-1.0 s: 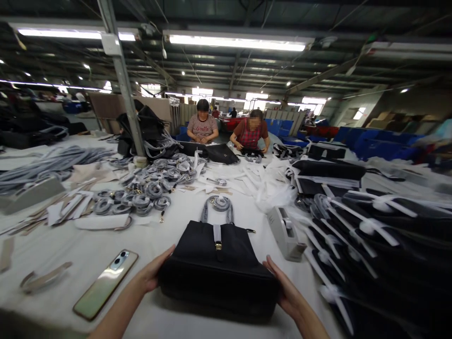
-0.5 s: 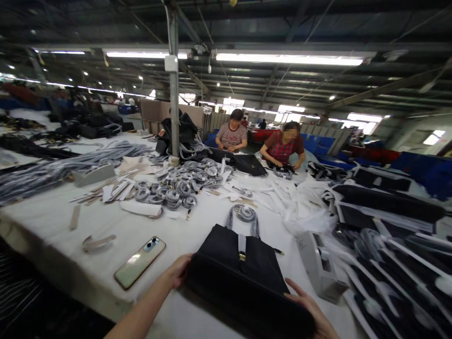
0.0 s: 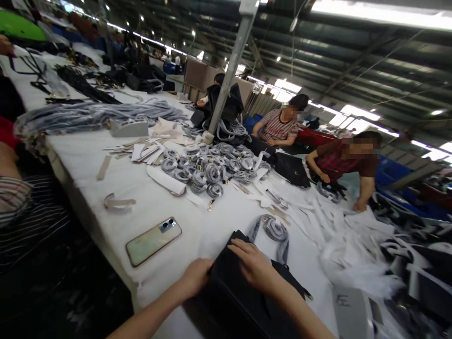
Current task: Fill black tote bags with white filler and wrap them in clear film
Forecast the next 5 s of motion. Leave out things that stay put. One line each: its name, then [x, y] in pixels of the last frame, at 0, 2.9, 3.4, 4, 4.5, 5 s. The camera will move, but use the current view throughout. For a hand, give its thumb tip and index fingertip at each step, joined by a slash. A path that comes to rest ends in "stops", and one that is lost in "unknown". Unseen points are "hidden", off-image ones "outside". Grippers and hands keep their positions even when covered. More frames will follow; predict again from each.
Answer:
black tote bag with gray handles: [247, 297] hidden [289, 301] [264, 322] [272, 331] [263, 323]

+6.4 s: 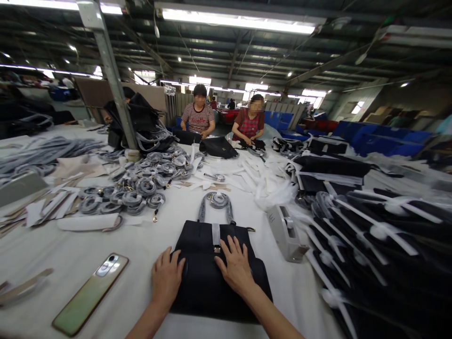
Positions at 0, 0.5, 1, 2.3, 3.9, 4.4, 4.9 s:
left hand: [180, 258]/[181, 249] [232, 296]/[233, 253] [231, 286]/[233, 251] [191, 254]/[190, 238] unknown
right hand: [219, 256]/[221, 241] [223, 262]/[217, 244] [222, 258]/[217, 241] [240, 257]/[248, 244] [225, 263]/[227, 248] stops

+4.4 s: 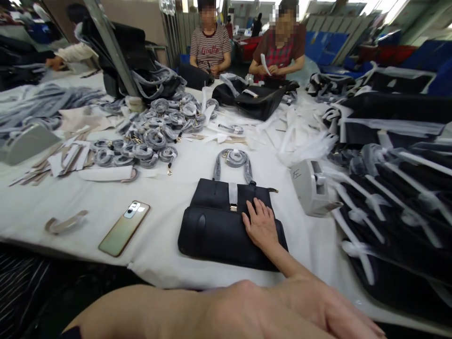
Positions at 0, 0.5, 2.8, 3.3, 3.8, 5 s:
long translucent film strip: hidden hidden [299, 129] [308, 111] [221, 187] hidden
right hand: [245, 214]/[248, 201] [245, 214]/[248, 201] [287, 143]/[290, 141] [297, 120]/[294, 125] [258, 197]/[250, 190] unknown

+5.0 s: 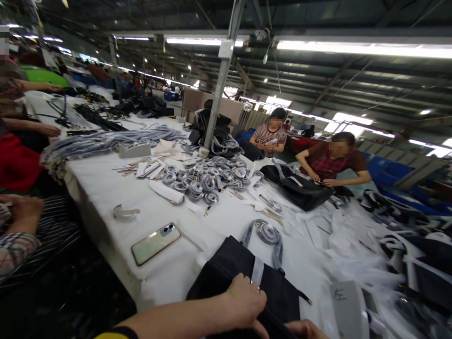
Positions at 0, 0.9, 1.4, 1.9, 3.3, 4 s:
black tote bag with gray handles: [244, 294] [248, 319] [246, 321] [245, 319] [247, 309] [250, 301]
long translucent film strip: hidden [191, 240] outside outside outside outside
left hand: outside/[256, 300] [267, 326]/[245, 296] [264, 323]/[243, 298] [262, 320]/[243, 297] unknown

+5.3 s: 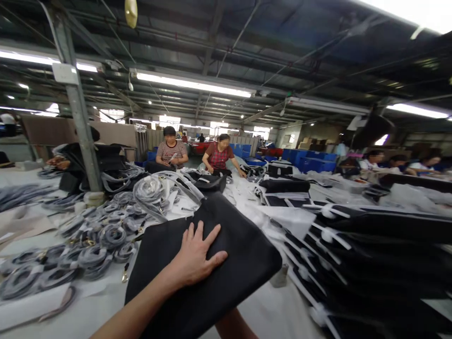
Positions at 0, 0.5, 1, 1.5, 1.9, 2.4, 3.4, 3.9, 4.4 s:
black tote bag with gray handles: [201, 264] [198, 336] outside outside outside outside [202, 334] outside outside
long translucent film strip: outside outside outside outside outside outside [97, 338] [161, 311] [195, 338]
left hand: [222, 253]/[215, 228] [220, 327]/[223, 301] outside/[228, 316] outside/[217, 322] outside outside [54, 319]/[71, 310] [175, 313]/[176, 295] [201, 338]/[206, 307]

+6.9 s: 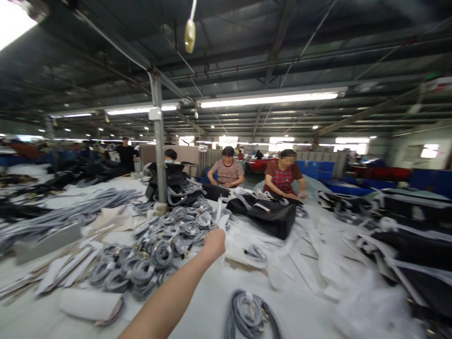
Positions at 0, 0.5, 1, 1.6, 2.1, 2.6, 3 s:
white rectangular foam sheet: [221, 217] [157, 295] outside outside outside outside outside
left hand: [229, 242]/[225, 236] [136, 336]/[144, 320] outside outside outside outside outside

